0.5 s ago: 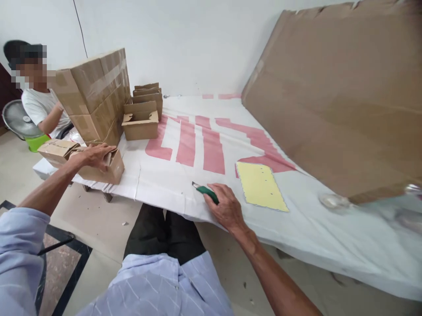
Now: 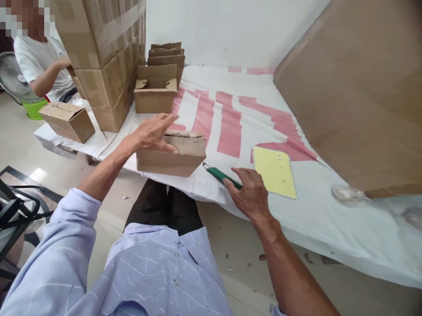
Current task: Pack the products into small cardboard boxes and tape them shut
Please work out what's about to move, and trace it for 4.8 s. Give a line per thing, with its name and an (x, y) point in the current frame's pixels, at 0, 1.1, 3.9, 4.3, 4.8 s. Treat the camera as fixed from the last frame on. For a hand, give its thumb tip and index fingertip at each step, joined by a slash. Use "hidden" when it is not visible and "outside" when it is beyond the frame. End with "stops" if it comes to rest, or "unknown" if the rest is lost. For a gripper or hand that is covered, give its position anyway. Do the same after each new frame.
small cardboard box with torn flaps: (171, 153) (176, 160) (174, 163) (177, 166) (181, 170)
green utility knife: (222, 177) (219, 176) (242, 181) (226, 172) (252, 149)
left hand: (177, 155)/(181, 119) (160, 172)/(145, 146) (149, 172)/(142, 147) (153, 173)/(146, 147) (157, 177)/(158, 152)
right hand: (225, 178)/(227, 170) (223, 182)/(222, 176) (211, 156)/(199, 155) (216, 168)/(215, 161) (254, 154)/(243, 155)

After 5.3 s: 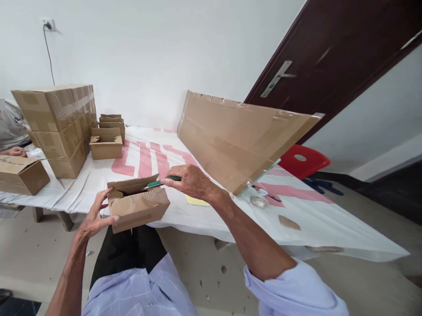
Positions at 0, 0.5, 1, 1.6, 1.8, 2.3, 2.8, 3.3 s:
small cardboard box with torn flaps: (138, 205) (137, 203) (129, 202) (127, 201) (128, 201) (129, 202) (131, 205) (130, 207)
green utility knife: (162, 182) (176, 193) (164, 204) (179, 204) stops
left hand: (117, 216)/(113, 189) (117, 218)/(109, 185) (112, 218)/(103, 184) (110, 213)/(104, 184) (114, 216)/(105, 185) (112, 215)/(105, 185) (114, 221)/(106, 186) (115, 222)/(106, 190)
right hand: (160, 180)/(165, 186) (177, 194)/(177, 195) (151, 201)/(150, 204) (144, 205)/(139, 201) (149, 197)/(140, 191) (153, 199)/(144, 200) (119, 201)/(112, 209) (131, 204)/(119, 203)

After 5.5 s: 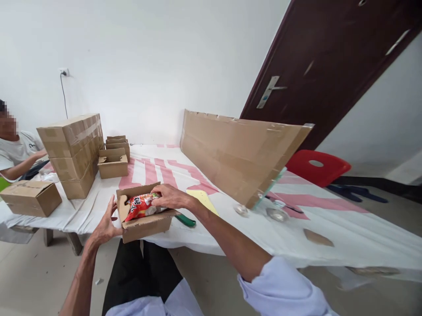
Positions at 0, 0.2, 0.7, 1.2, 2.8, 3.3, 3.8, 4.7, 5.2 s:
small cardboard box with torn flaps: (145, 217) (144, 215) (144, 216) (144, 216) (144, 216) (144, 216) (144, 216) (150, 214) (150, 206)
red snack bag: (142, 206) (143, 195) (137, 182) (137, 181) (132, 185) (131, 166) (133, 170) (166, 157) (128, 177)
left hand: (127, 229)/(112, 194) (121, 221)/(113, 189) (130, 187)/(110, 170) (123, 183)/(122, 170) (126, 170)/(123, 176) (121, 152)/(118, 160) (122, 157)/(120, 164) (133, 222)/(132, 198) (118, 192)/(118, 193)
right hand: (154, 204)/(154, 203) (157, 197)/(155, 196) (142, 189)/(142, 177) (146, 183)/(145, 177) unknown

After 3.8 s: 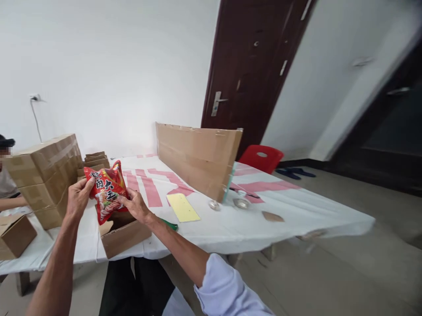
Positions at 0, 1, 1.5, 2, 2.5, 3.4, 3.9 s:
small cardboard box with torn flaps: (125, 233) (133, 231) (132, 223) (132, 223) (127, 209) (96, 190) hidden
green utility knife: (171, 226) (171, 226) (171, 226) (171, 226) (171, 226) (162, 220) (165, 224)
red snack bag: (108, 190) (144, 172) (112, 199) (103, 198) (118, 179) stops
left hand: (97, 179)/(97, 186) (116, 244)/(114, 218) (100, 213)/(101, 215) (111, 201)/(111, 197) (103, 224)/(104, 217) (105, 202)/(103, 209) unknown

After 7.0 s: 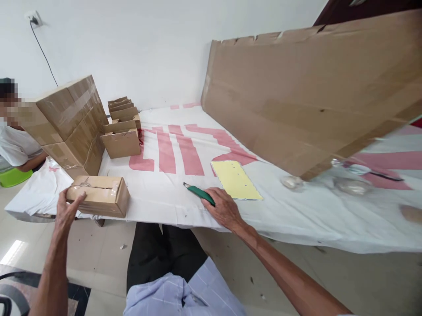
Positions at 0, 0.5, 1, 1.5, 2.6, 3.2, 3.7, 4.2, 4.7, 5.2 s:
small taped cardboard box: (99, 196) (114, 199) (113, 216) (116, 209) (112, 220) (117, 202) (124, 195) (135, 197) (143, 210) (147, 220)
green utility knife: (200, 194) (211, 199) stops
scrap of clear tape: hidden hidden hidden hidden (134, 191) (150, 188) (173, 197) (223, 254) hidden hidden
left hand: (83, 192)/(71, 189) (97, 195)/(88, 188) (93, 208)/(85, 195) (98, 200)/(90, 191) (92, 207)/(84, 195) (100, 195)/(91, 189) (113, 197)/(96, 193) (119, 212)/(106, 189) (128, 229)/(111, 204) (130, 241)/(118, 212)
right hand: (203, 198)/(201, 194) (164, 191)/(158, 188) (134, 188)/(135, 185) (132, 184)/(133, 185) (137, 190)/(137, 193) (148, 182)/(151, 186) (171, 196)/(173, 193) (223, 250)/(228, 261) (177, 201)/(174, 187) (179, 212)/(177, 199)

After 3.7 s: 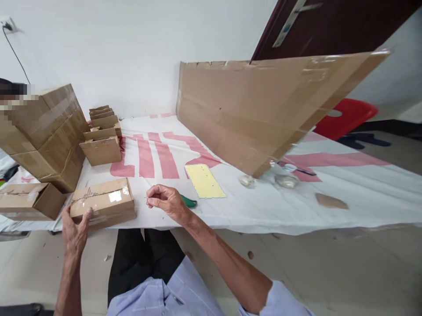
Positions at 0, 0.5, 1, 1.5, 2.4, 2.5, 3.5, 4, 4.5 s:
small taped cardboard box: (104, 204) (114, 205) (121, 216) (125, 225) (124, 230) (124, 230) (131, 224) (136, 224) (133, 227)
scrap of clear tape: (147, 202) (195, 253) hidden hidden hidden hidden hidden hidden hidden
left hand: (90, 207)/(73, 203) (97, 222)/(84, 198) (105, 238)/(89, 213) (106, 250)/(95, 222) (107, 253)/(102, 223) (106, 253)/(103, 224) (128, 254)/(117, 217) (130, 264)/(111, 212) (135, 255)/(117, 212)
right hand: (145, 201)/(148, 198) (195, 249)/(200, 259) (152, 206)/(150, 193) (154, 216)/(152, 204) (152, 220)/(149, 206) (152, 220)/(150, 206) (145, 237)/(134, 202) (154, 227)/(147, 200) (143, 227)/(133, 215)

